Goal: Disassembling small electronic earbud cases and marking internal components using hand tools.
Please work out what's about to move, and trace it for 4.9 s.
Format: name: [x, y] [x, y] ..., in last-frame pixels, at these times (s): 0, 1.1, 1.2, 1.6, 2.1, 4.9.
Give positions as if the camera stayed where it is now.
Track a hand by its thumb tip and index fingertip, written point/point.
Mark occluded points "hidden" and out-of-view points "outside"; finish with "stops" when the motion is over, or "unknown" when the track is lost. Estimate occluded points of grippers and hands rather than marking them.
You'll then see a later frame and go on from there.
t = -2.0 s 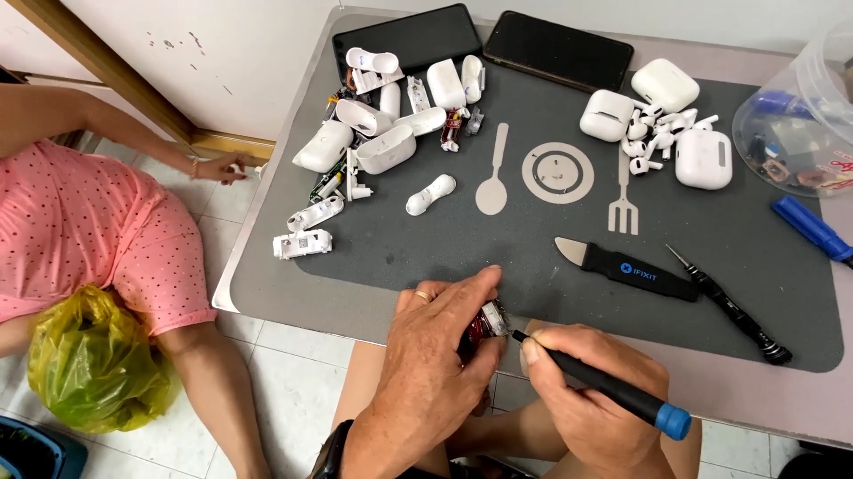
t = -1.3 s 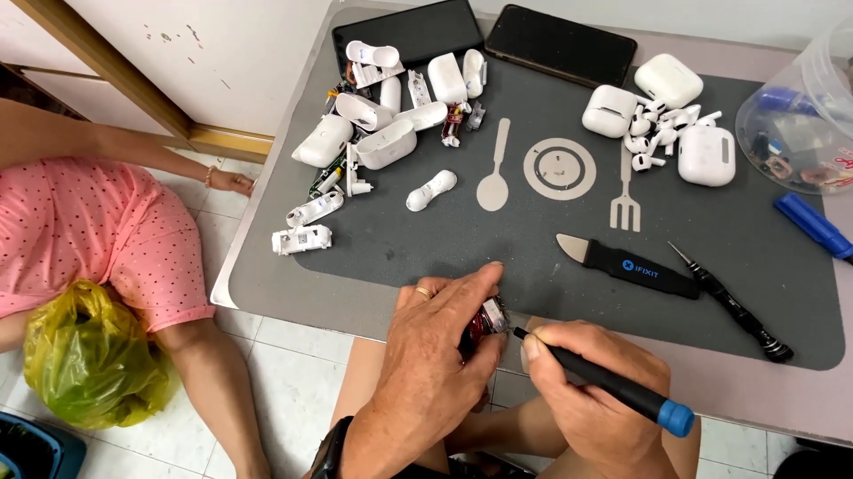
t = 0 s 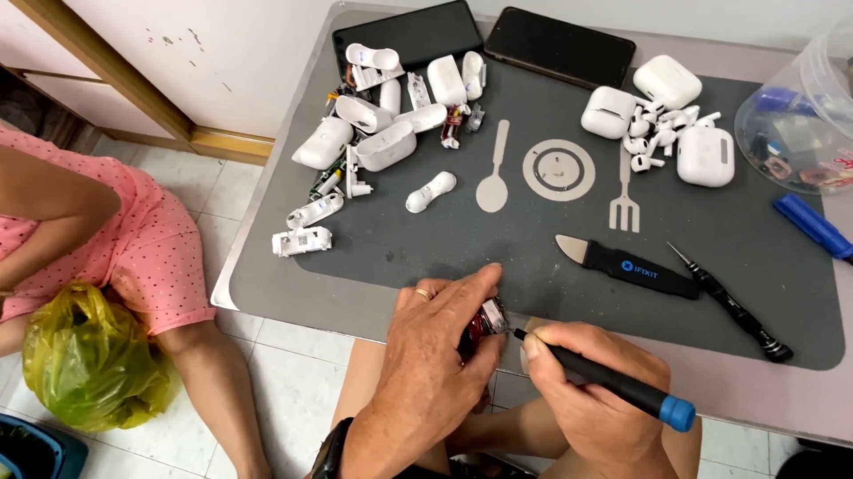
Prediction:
red circuit board assembly: [485, 322] [483, 323] [485, 324] [485, 325] [485, 337] [327, 209]
black screwdriver with blue cap: [605, 378] [600, 396] [600, 397] [598, 398] [682, 360] hidden
left hand: [493, 347]/[500, 276] [493, 348]/[497, 276] [493, 348]/[497, 276] [493, 350]/[498, 278] [494, 355]/[497, 284] [373, 255]/[299, 174]
right hand: [534, 349]/[541, 342] [528, 357]/[536, 350] [527, 359]/[535, 352] [527, 358]/[536, 353] [608, 337]/[609, 326] unknown

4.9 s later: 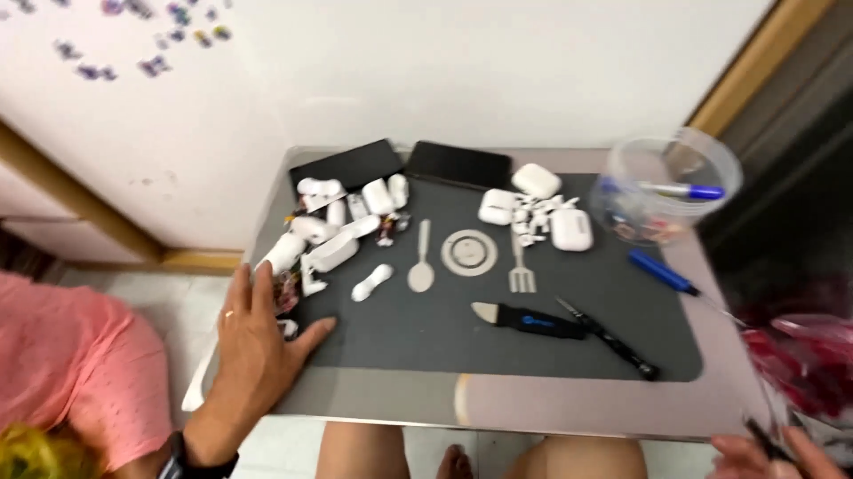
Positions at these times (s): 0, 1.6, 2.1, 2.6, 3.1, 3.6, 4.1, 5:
all-black precision screwdriver: [613, 342] [634, 331] [646, 303] stops
black iFixit pry knife: [530, 321] [535, 325] [577, 312] [577, 312] [577, 312] [577, 312] [571, 305] [479, 358]
white earbud case outer shell: [572, 229] [572, 229] [572, 229] [574, 231] [448, 319] [410, 336] [407, 331] [392, 326]
white case lid with blue X mark: hidden hidden hidden hidden hidden [440, 327] [439, 324] [423, 324]
left hand: [328, 324]/[264, 265] [505, 336]/[523, 317] [504, 265]/[540, 242] [571, 241]/[569, 222] [442, 322]/[459, 323] [396, 334]/[408, 298] [394, 328]/[406, 294] [376, 328]/[387, 285]

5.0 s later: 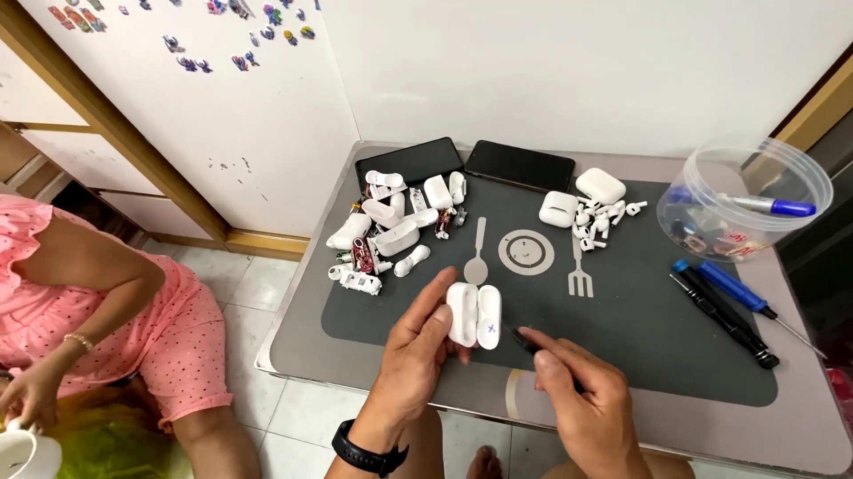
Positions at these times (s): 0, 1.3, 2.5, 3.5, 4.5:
black iFixit pry knife: [546, 357] [525, 356] [565, 317] [624, 327] [624, 327]
white earbud case outer shell: [461, 314] [480, 326] [461, 306] [436, 317] [441, 314]
earbud case insert with blue circuit board: hidden hidden [496, 302] [548, 339] [550, 321]
white case lid with blue X mark: [489, 317] [505, 320] [507, 297] [561, 326] [569, 312]
left hand: [446, 315]/[456, 275] [483, 333]/[481, 302] [457, 299]/[452, 272] [538, 378]/[529, 313] [406, 310]/[439, 299]
right hand: [536, 363]/[523, 339] [509, 364]/[524, 391] [553, 326]/[553, 331] [579, 341]/[575, 315] [578, 328]/[573, 307]

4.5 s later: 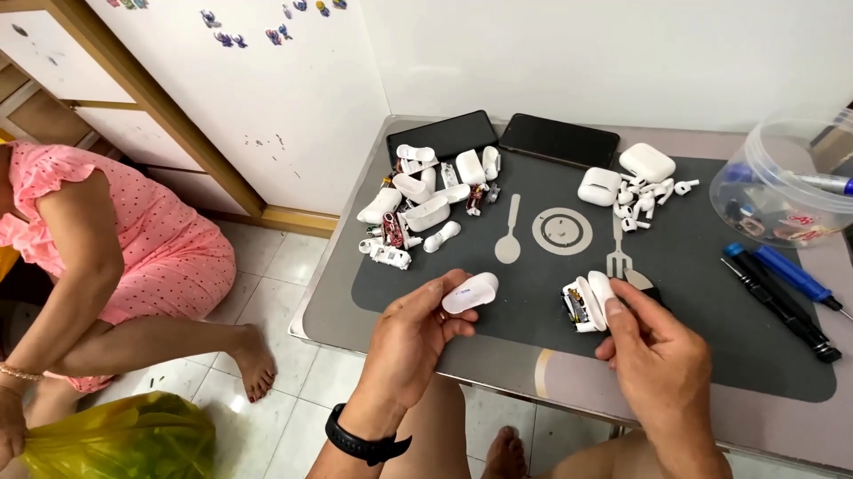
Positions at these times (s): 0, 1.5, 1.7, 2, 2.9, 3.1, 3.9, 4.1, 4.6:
earbud case insert with blue circuit board: [581, 305] [564, 298] [567, 298] [567, 305] [549, 299] [554, 298] [563, 299] stops
white case lid with blue X mark: [602, 295] [588, 293] [589, 294] [588, 298] [505, 269] stops
left hand: [434, 287]/[467, 278] [583, 331]/[564, 261] [584, 336]/[568, 263] [585, 346]/[573, 273] [568, 343]/[551, 262] [565, 339]/[560, 266] [571, 340]/[562, 272] [566, 340]/[560, 273] [557, 330]/[555, 275]

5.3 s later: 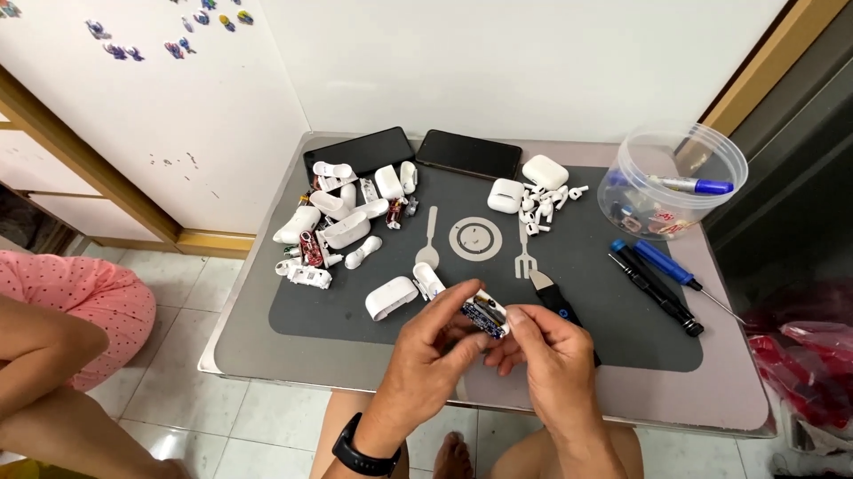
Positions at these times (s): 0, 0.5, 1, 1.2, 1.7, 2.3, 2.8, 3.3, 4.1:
black screwdriver with blue cap: [649, 275] [649, 275] [649, 275] [649, 275] [649, 275] [631, 267] [632, 253] [633, 270] [633, 270]
all-black precision screwdriver: [657, 295] [657, 295] [657, 295] [657, 295] [657, 295] [657, 295] [657, 295] [634, 291] [564, 312]
left hand: [481, 345]/[483, 288] [487, 341]/[485, 313] [472, 340]/[462, 319] [474, 343]/[472, 312] [476, 347]/[474, 299] [475, 347]/[477, 307] [478, 351]/[482, 314] stops
right hand: [515, 319]/[498, 317] [522, 313]/[502, 307] [560, 347]/[571, 322] [592, 336]/[592, 314] [718, 311]/[713, 292] [631, 268]/[617, 237] [629, 262]/[626, 245] [671, 337]/[679, 322] [565, 322]/[583, 294]

